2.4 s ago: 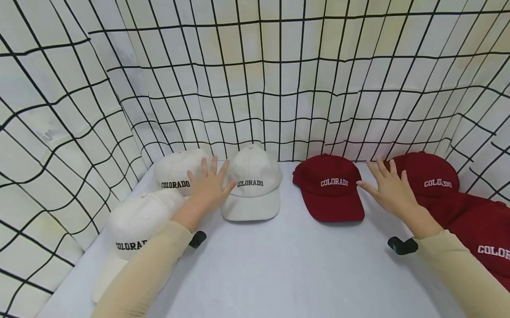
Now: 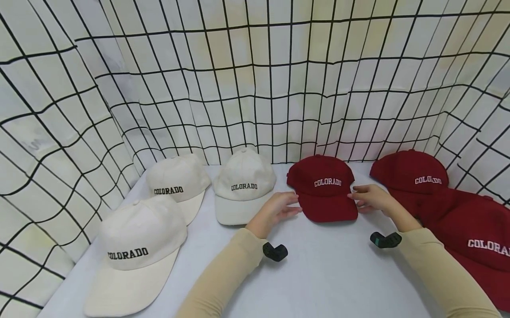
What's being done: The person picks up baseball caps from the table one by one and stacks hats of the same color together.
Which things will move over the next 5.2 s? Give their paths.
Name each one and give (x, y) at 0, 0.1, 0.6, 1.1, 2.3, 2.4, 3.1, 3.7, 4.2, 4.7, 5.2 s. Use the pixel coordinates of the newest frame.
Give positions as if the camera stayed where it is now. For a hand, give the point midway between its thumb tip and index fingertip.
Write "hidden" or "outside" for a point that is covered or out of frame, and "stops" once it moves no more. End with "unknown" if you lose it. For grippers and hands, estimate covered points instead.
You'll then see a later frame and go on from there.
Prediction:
red Colorado baseball cap: (324, 186) (324, 186) (326, 187) (327, 187) (336, 195) (336, 197) (336, 210) (341, 223) (345, 233) (348, 238) (348, 238)
left hand: (287, 196) (287, 196) (286, 197) (291, 198) (295, 207) (295, 208) (291, 213) (293, 225) (296, 236) (298, 240) (298, 241)
right hand: (341, 192) (340, 193) (340, 192) (341, 190) (352, 198) (352, 200) (353, 212) (359, 222) (364, 230) (368, 234) (367, 234)

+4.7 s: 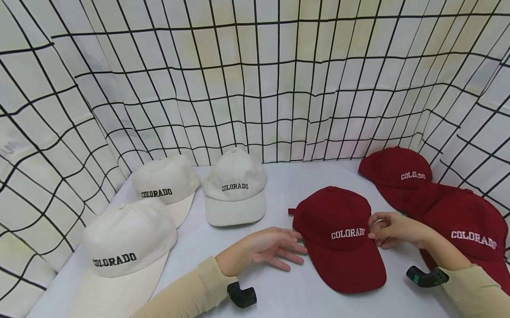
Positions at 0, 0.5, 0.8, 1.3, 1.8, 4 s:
left hand: (290, 238) (290, 240) (289, 240) (290, 243) (309, 231) (408, 222)
right hand: (357, 230) (357, 230) (358, 229) (364, 227) (386, 213) unknown

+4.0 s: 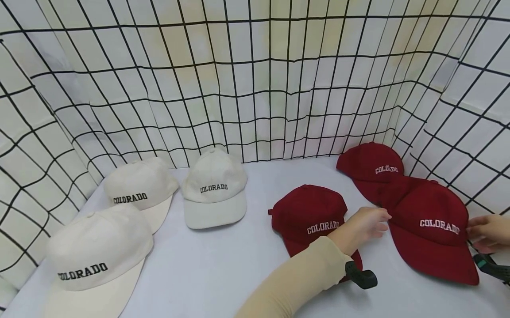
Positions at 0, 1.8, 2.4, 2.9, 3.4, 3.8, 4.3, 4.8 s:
red Colorado baseball cap: (430, 227) (424, 214) (412, 201) (398, 193) (379, 185) (366, 182) (349, 178) (330, 179)
left hand: (380, 215) (373, 213) (362, 204) (352, 199) (335, 193) (321, 190) (302, 187) (282, 183)

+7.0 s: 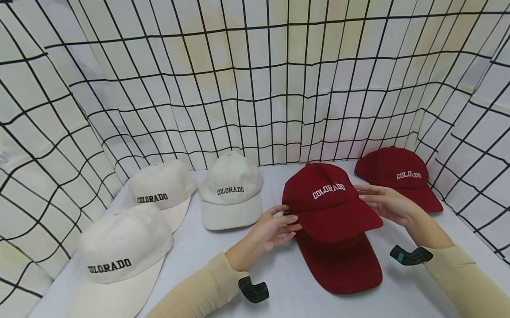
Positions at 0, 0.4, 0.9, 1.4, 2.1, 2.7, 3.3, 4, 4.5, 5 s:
red Colorado baseball cap: (328, 201) (332, 208) (334, 217) (333, 228) (332, 232) (332, 231) (331, 229) (331, 223) stops
left hand: (284, 211) (287, 216) (287, 225) (288, 230) (288, 235) (288, 234) (287, 232) (288, 193) (315, 172) (353, 159)
right hand: (348, 192) (353, 197) (355, 207) (355, 216) (352, 219) (352, 222) (351, 222) (373, 206) (387, 197) (406, 186)

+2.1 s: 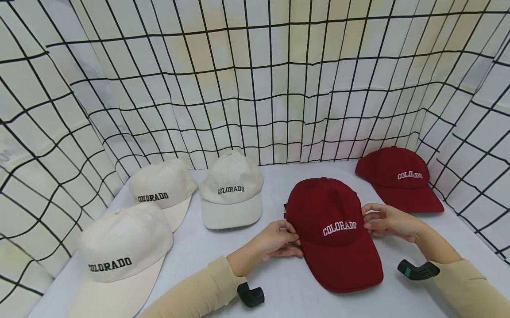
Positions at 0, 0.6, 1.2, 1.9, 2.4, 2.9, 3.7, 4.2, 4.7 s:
left hand: (288, 235) (289, 234) (288, 231) (288, 192) (316, 172) (354, 159) (389, 174) (375, 184) (364, 190)
right hand: (353, 219) (353, 222) (351, 222) (373, 206) (388, 197) (407, 186) (418, 178) (417, 181) (415, 183)

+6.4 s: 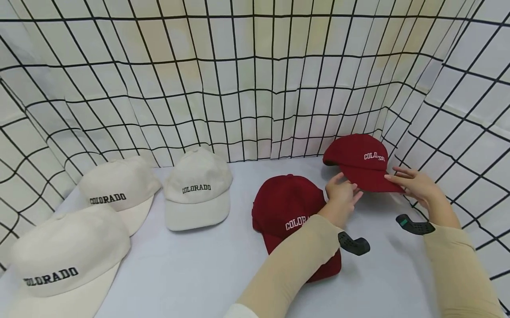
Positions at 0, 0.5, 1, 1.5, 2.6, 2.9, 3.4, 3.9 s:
red Colorado baseball cap: (363, 162) (362, 155) (359, 152) (351, 151) (316, 155) (306, 159) (294, 169) (291, 176)
left hand: (338, 178) (336, 171) (333, 170) (323, 172) (285, 179) (276, 185) (265, 196) (261, 202)
right hand: (380, 170) (377, 167) (374, 165) (368, 162) (341, 161) (332, 163) (320, 172) (316, 180)

